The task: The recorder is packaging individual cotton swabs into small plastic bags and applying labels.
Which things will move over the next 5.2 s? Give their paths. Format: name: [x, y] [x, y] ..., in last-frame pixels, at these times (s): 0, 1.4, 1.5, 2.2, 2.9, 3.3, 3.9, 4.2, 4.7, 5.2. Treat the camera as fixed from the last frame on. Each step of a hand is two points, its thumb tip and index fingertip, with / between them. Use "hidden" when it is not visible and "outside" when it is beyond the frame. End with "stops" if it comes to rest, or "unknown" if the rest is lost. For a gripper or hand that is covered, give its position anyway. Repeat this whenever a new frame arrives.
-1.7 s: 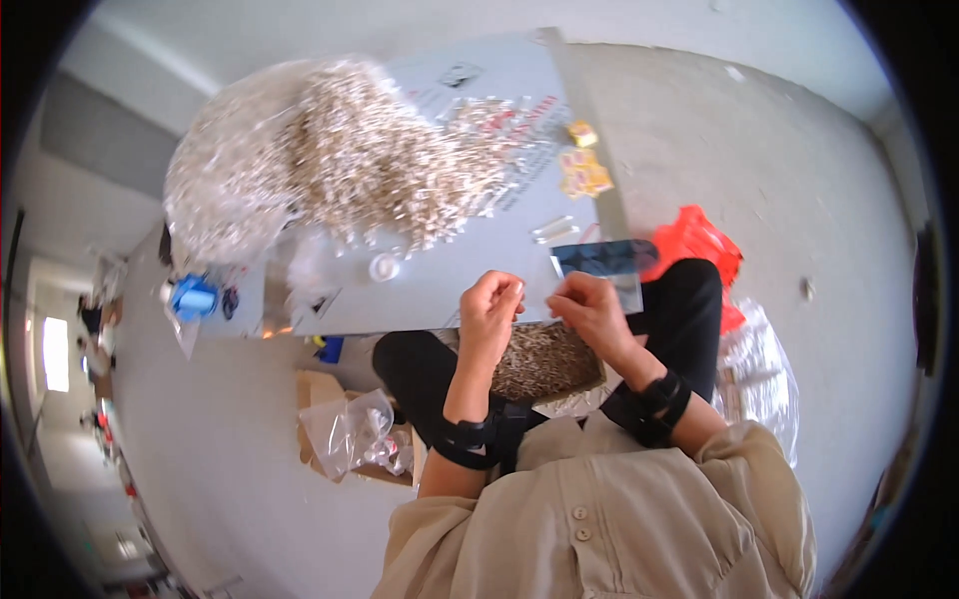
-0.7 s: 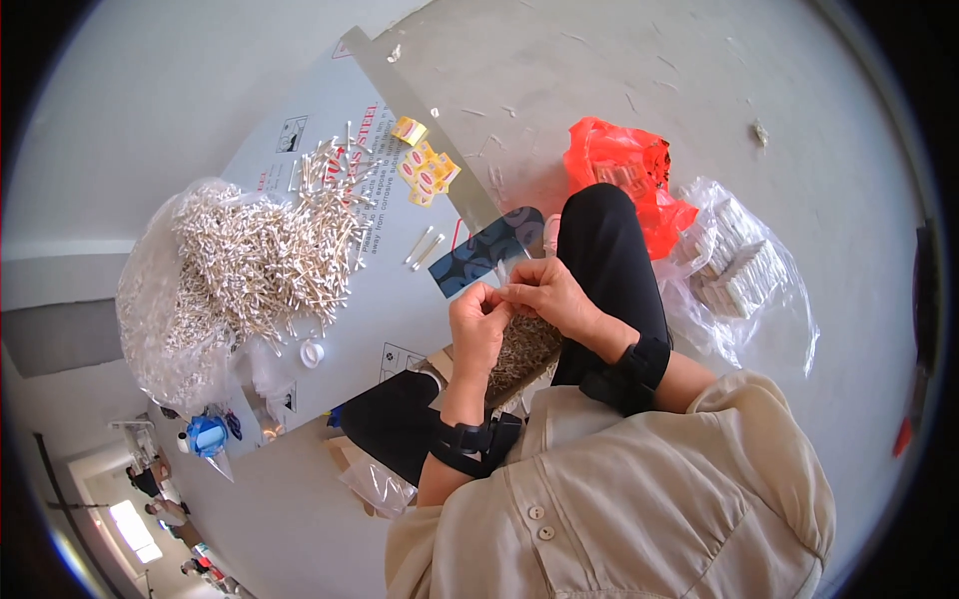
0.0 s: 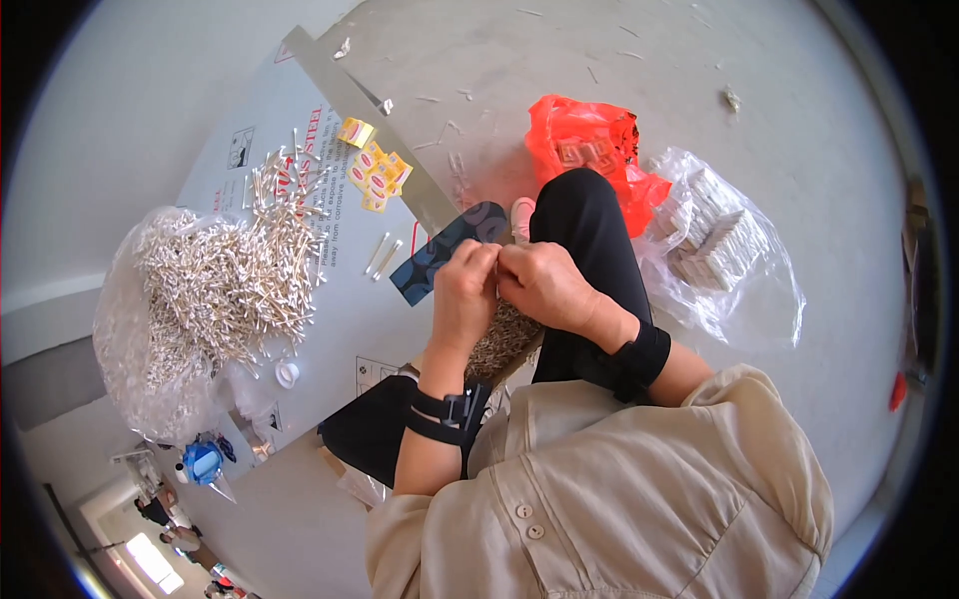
small clear plastic bag: hidden [508, 194] [501, 197] [477, 232] [476, 231] [489, 219] [490, 215] [492, 213] [478, 221] [484, 224]
left hand: [490, 255]/[493, 250] [475, 205]/[480, 193] [469, 211]/[475, 200] [449, 231]/[439, 231] [441, 245]/[444, 242] [447, 240]/[451, 226] [463, 240]/[458, 222] [471, 232]/[474, 227] [477, 247]/[472, 258] [454, 253]/[453, 261]
right hand: [499, 274]/[512, 274] [505, 217]/[507, 226] [501, 220]/[503, 230] [470, 262]/[484, 265] [491, 232]/[498, 244] [499, 222]/[509, 233] [496, 215]/[508, 226] [494, 216]/[509, 228] [486, 225]/[504, 235] [496, 217]/[506, 231]

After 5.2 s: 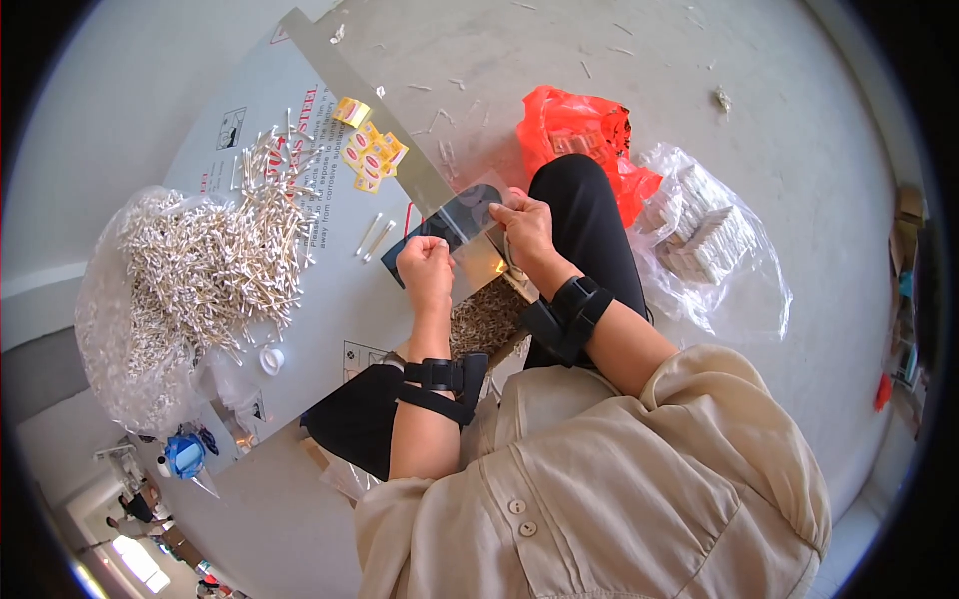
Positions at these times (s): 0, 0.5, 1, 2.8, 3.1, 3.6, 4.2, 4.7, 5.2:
small bunch of cotton swabs: [375, 237] [375, 237] [375, 237] [375, 237] [375, 237] [370, 295] [361, 292] [364, 288] [348, 284]
left hand: [440, 241]/[438, 248] [457, 238]/[459, 225] [464, 239]/[457, 247] [444, 220]/[439, 208] [396, 240]/[380, 229] [385, 286]/[375, 284] [363, 283]/[359, 285] [365, 285]/[360, 284] [314, 254]/[308, 237]
right hand: [482, 205]/[491, 218] [479, 205]/[487, 217] [485, 204]/[491, 216] [459, 230]/[471, 217] [485, 218]/[504, 200] [408, 279]/[402, 273] [408, 276]/[405, 267] [409, 202]/[400, 166] [408, 221]/[397, 213]

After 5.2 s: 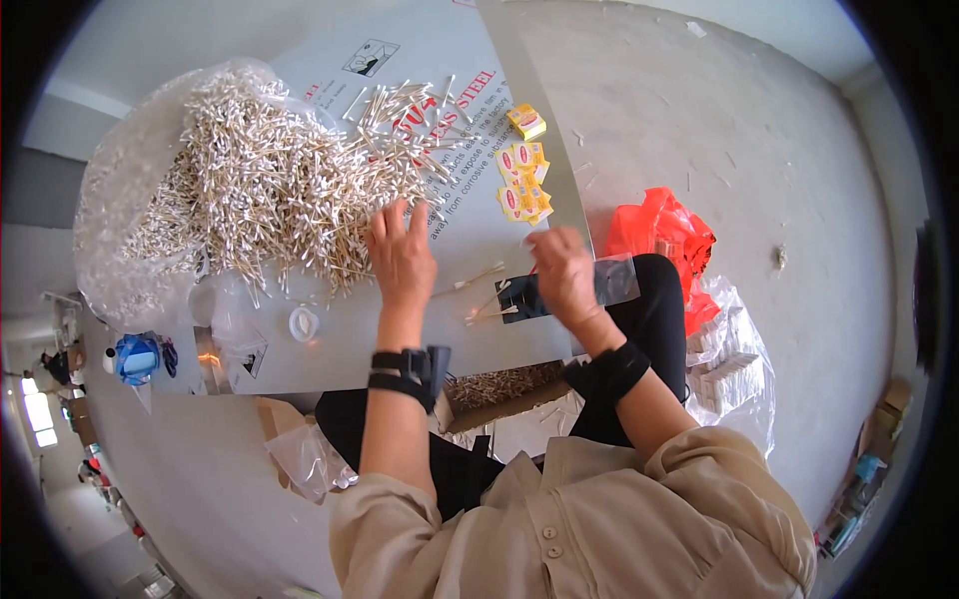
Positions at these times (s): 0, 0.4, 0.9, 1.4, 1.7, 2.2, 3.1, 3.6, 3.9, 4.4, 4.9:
small bunch of cotton swabs: [485, 301] [485, 301] [485, 301] [485, 301] [465, 280] [476, 275] [469, 259] [500, 268] stops
left hand: [420, 231]/[425, 211] [430, 206]/[436, 191] [409, 221]/[390, 184] [419, 257]/[409, 222] [394, 272]/[391, 246] [432, 297]/[431, 290] [443, 250]/[446, 245] [538, 289]/[496, 244] [537, 269]/[495, 221] [491, 251]/[455, 223] [493, 280]/[452, 247]
right hand: [536, 254]/[532, 241] [469, 236]/[474, 210] [469, 231]/[469, 226] [452, 191]/[452, 183] [487, 290]/[491, 280] [515, 267]/[512, 244] [487, 256]/[486, 249] [522, 240]/[517, 234] [533, 228]/[521, 213] [540, 236]/[536, 212] [550, 240]/[546, 221]

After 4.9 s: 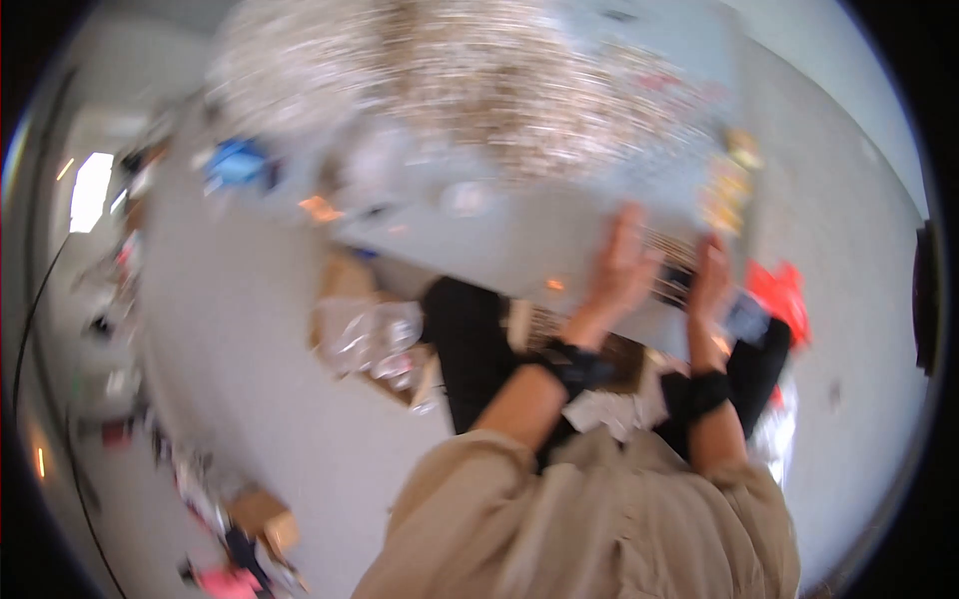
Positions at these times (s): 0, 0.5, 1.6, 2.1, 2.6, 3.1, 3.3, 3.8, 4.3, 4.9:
small bunch of cotton swabs: [673, 258] [699, 261] [698, 262] [701, 261] [696, 262] [694, 262] [693, 260] [704, 267] [705, 262] [699, 271]
left hand: [657, 258]/[638, 209] [640, 295]/[646, 227] [652, 283]/[647, 232] [638, 268]/[645, 249] [632, 271]/[635, 266] [609, 259]/[613, 257] [613, 258]/[619, 254] [653, 299]/[662, 244] [657, 224]/[647, 189] [644, 288]/[663, 229]
right hand: [708, 253]/[710, 236] [711, 264]/[707, 244] [689, 264]/[694, 253] [677, 295]/[680, 283] [680, 286]/[686, 278] [677, 285]/[682, 278] [676, 286]/[680, 284] [691, 279]/[696, 271] [695, 242]/[696, 223] [701, 244]/[692, 224]

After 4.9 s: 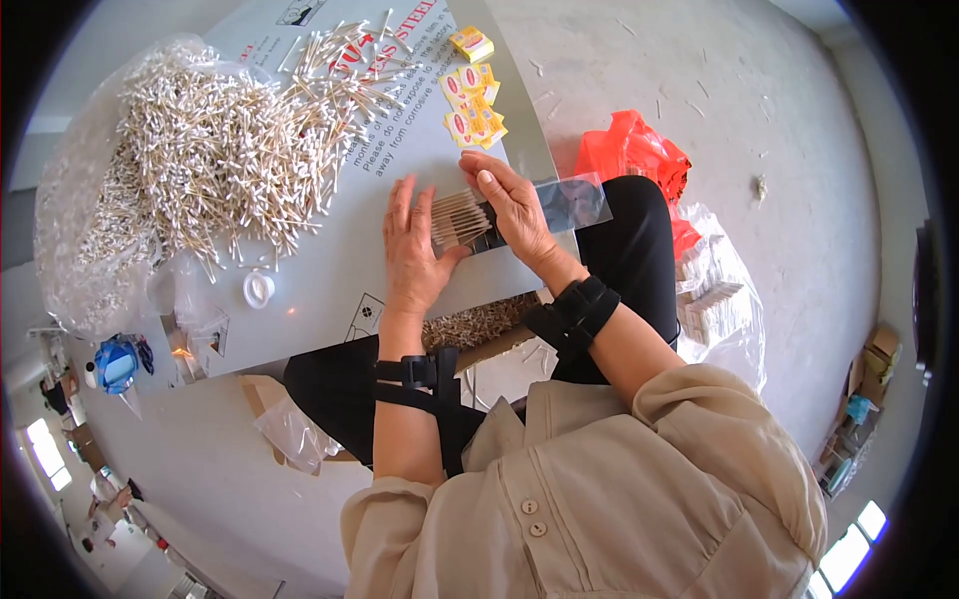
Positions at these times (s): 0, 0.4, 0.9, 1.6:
small bunch of cotton swabs: [458, 219] [455, 217] [456, 215] [471, 197]
left hand: [460, 248]/[435, 186] [445, 255]/[439, 244] [450, 254]/[446, 245] [462, 231]/[457, 234]
right hand: [482, 172]/[466, 158] [502, 182]/[492, 175] [496, 188]/[491, 185] [518, 171]/[507, 166]

